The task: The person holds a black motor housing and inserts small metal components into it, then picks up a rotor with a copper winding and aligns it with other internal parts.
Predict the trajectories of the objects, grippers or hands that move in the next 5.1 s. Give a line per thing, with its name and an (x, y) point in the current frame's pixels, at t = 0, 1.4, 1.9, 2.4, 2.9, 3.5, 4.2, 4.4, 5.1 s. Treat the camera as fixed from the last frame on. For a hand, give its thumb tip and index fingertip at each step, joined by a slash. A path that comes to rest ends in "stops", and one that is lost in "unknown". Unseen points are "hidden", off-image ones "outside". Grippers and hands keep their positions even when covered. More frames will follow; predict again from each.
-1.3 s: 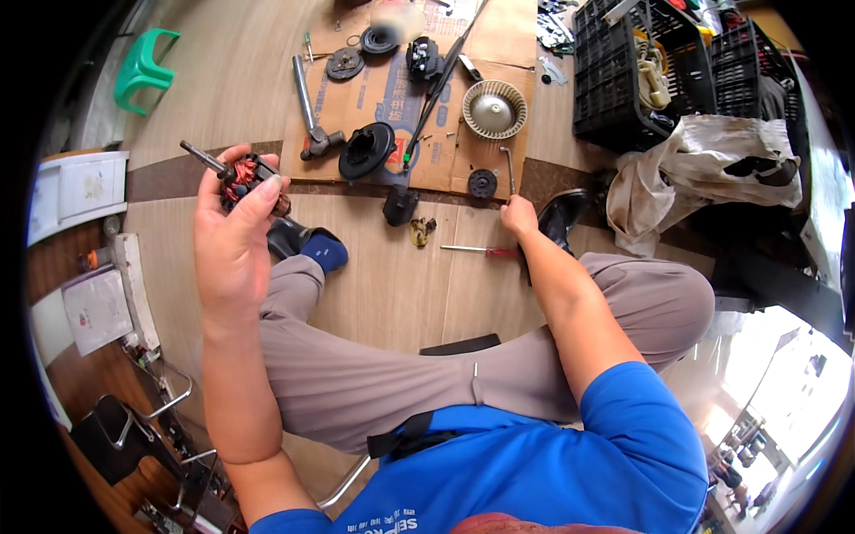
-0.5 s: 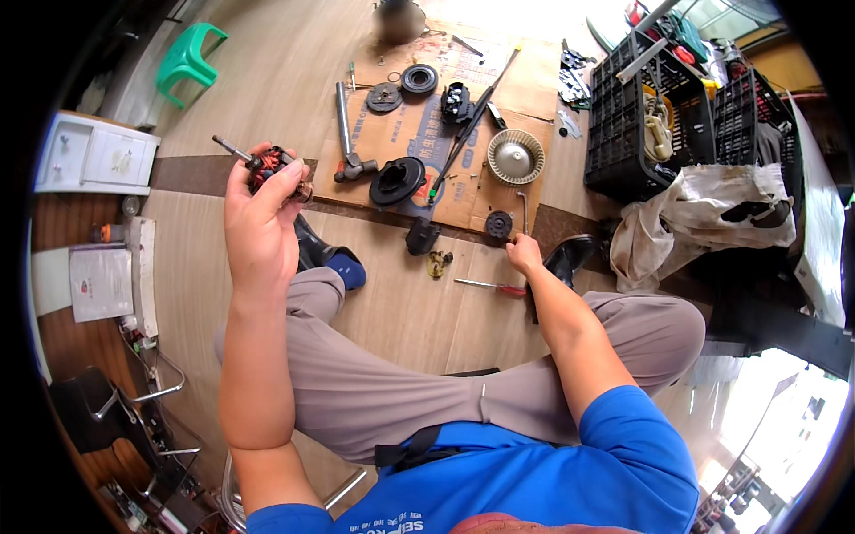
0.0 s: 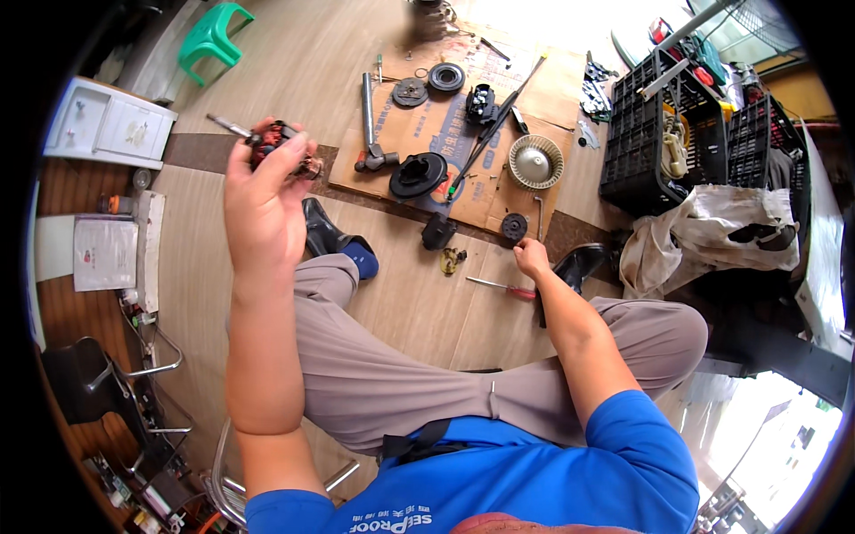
motor rotor with copper winding: (275, 146) (178, 268) (311, 221) (454, 225) (468, 226) (468, 237) (467, 236) stops
small green-handled screwdriver: (379, 65) (379, 64) (492, 159) (523, 272) (529, 254) (512, 262) (508, 260) (509, 257) (507, 253)
left hand: (289, 145)/(278, 123) (160, 278)/(168, 253) (349, 240)/(311, 188) (475, 252)/(470, 207) (491, 252)/(481, 213) (486, 260)/(477, 220) (482, 255)/(475, 219) stops
right hand: (515, 247)/(519, 247) (396, 75)/(404, 78) (501, 116)/(498, 125) (507, 266)/(492, 261) (520, 263)/(514, 260) (505, 272)/(505, 276) (511, 276)/(502, 277) (511, 278)/(498, 266) (512, 277)/(494, 255)

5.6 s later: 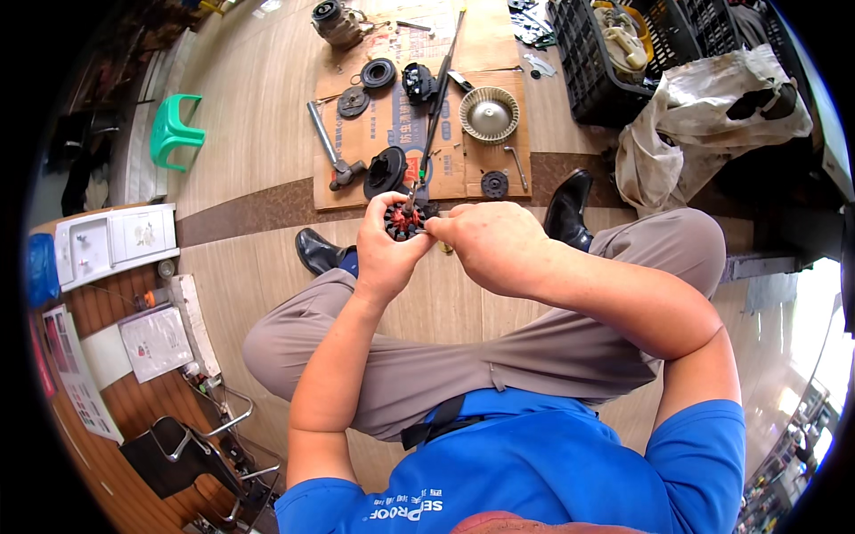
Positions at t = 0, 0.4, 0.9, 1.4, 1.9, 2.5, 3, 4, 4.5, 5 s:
motor rotor with copper winding: (405, 219) (405, 219) (412, 225) (413, 237) (407, 225) (415, 230) (410, 226) stops
small green-handled screwdriver: (422, 227) (424, 227) (430, 231) (425, 249) (431, 239) (434, 246) (427, 240) (425, 234) (419, 229) (431, 234)
left hand: (430, 231)/(408, 202) (431, 231)/(407, 202) (440, 238)/(417, 207) (441, 259)/(430, 221) (443, 245)/(414, 205) (453, 258)/(423, 212) (446, 248)/(418, 208) (440, 241)/(416, 211) (434, 234)/(409, 205) (439, 240)/(413, 200)
right hand: (465, 242)/(441, 234) (463, 241)/(443, 232) (461, 239)/(457, 235) (455, 248)/(457, 245) (454, 244)/(463, 248) (455, 255)/(464, 258) (443, 249)/(452, 254) (445, 248)/(442, 244) (441, 242)/(440, 240) (450, 243)/(459, 242)

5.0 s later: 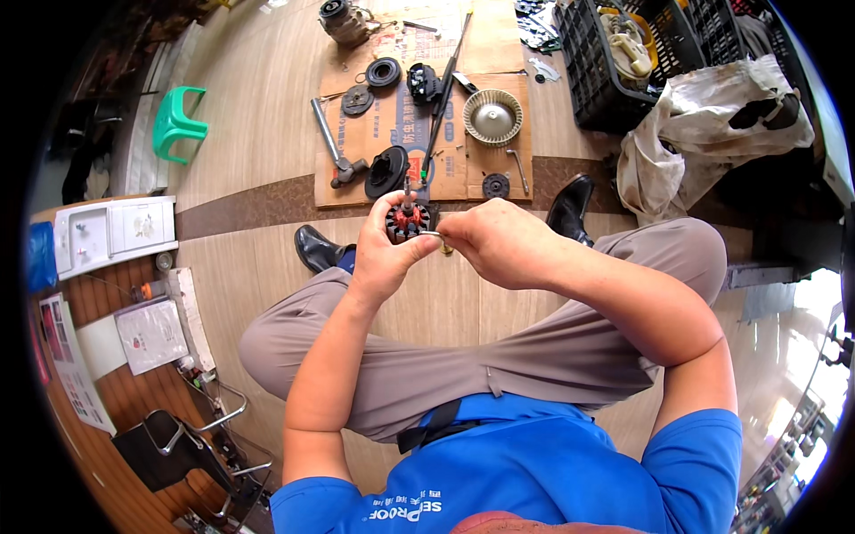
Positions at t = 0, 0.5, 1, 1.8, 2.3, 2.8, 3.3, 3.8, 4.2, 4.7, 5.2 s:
small green-handled screwdriver: (432, 234) (439, 226) (435, 229) (426, 226) (420, 223) (414, 216) (413, 215) (414, 204) (426, 216) (421, 230) (418, 220)
left hand: (439, 239)/(415, 199) (437, 239)/(415, 204) (444, 242)/(411, 201) (439, 240)/(405, 201) (431, 229)/(397, 199) (426, 220)/(389, 196) (425, 219)/(386, 197) (412, 216)/(388, 191) (422, 237)/(395, 198) stops
right hand: (451, 242)/(459, 242) (458, 237)/(462, 236) (446, 236)/(452, 237) (443, 238)/(437, 234) (441, 236)/(434, 232) (433, 231)/(425, 219) (433, 233)/(426, 226) (431, 218)/(419, 209) (449, 232)/(446, 237) (447, 243)/(446, 243) (443, 240)/(440, 244)

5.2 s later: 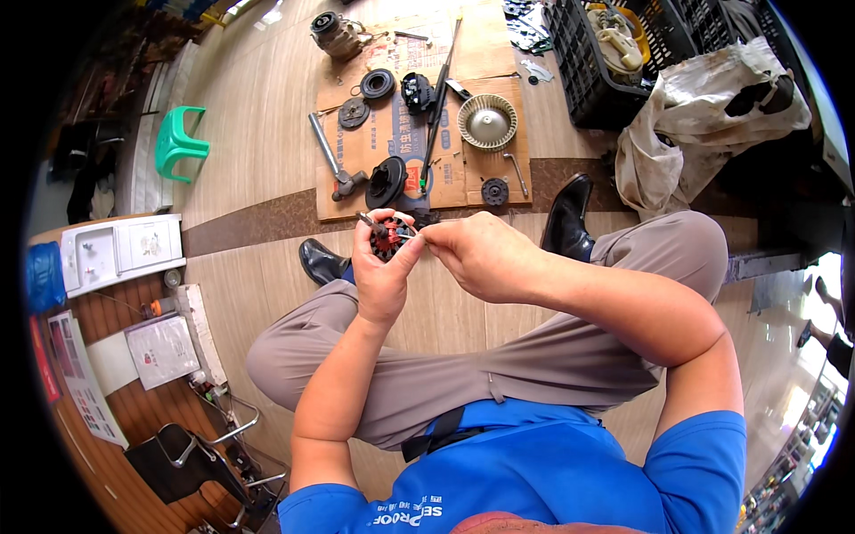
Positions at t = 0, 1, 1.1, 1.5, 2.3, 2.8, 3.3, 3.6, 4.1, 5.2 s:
small green-handled screwdriver: (413, 230) (410, 226) (410, 226) (414, 215) (429, 222) (423, 238) (425, 238) (425, 247) stops
left hand: (418, 240)/(394, 213) (415, 229)/(385, 209) (416, 228)/(386, 209) (411, 229)/(382, 202) (394, 242)/(385, 193) (422, 250)/(395, 213) (430, 249)/(402, 215) (437, 255)/(407, 226) (437, 258)/(414, 238) (430, 276)/(411, 239)
right hand: (437, 249)/(436, 252) (428, 241)/(429, 247) (427, 239)/(425, 245) (429, 230)/(418, 223) (457, 238)/(444, 221) (451, 248)/(447, 237) (466, 248)/(459, 241) (465, 263)/(458, 254) (465, 265)/(463, 258) (462, 258)/(455, 249)

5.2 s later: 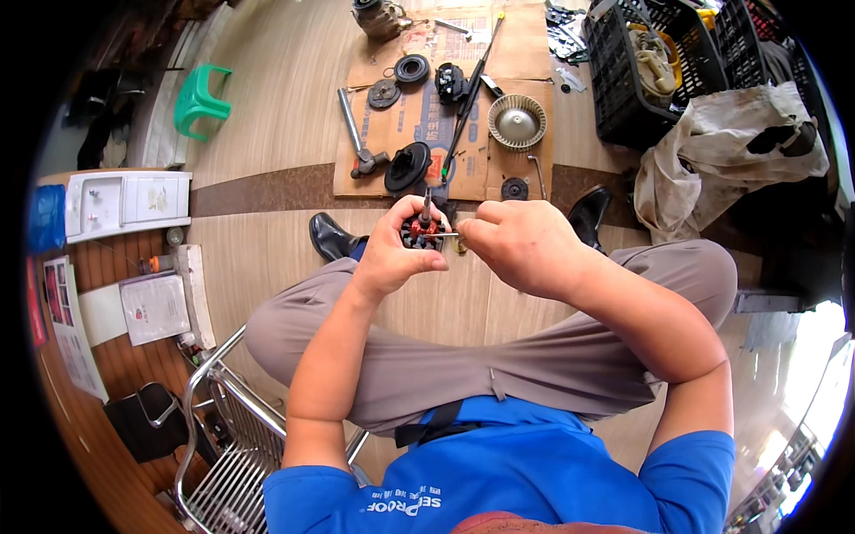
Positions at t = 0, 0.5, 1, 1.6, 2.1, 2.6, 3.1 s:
small green-handled screwdriver: (448, 235) (455, 218) (461, 237) (452, 238) (447, 236) (444, 231) (447, 224)
left hand: (451, 261)/(437, 222) (437, 248)/(428, 202) (454, 248)/(435, 208) (456, 245)/(429, 210) (454, 241)/(428, 213) (446, 231)/(424, 208) (443, 242)/(422, 205)
right hand: (487, 247)/(480, 238) (502, 237)/(497, 227) (487, 247)/(492, 241) (485, 254)/(471, 245) (479, 255)/(463, 242) (473, 253)/(458, 236) (478, 242)/(465, 227)

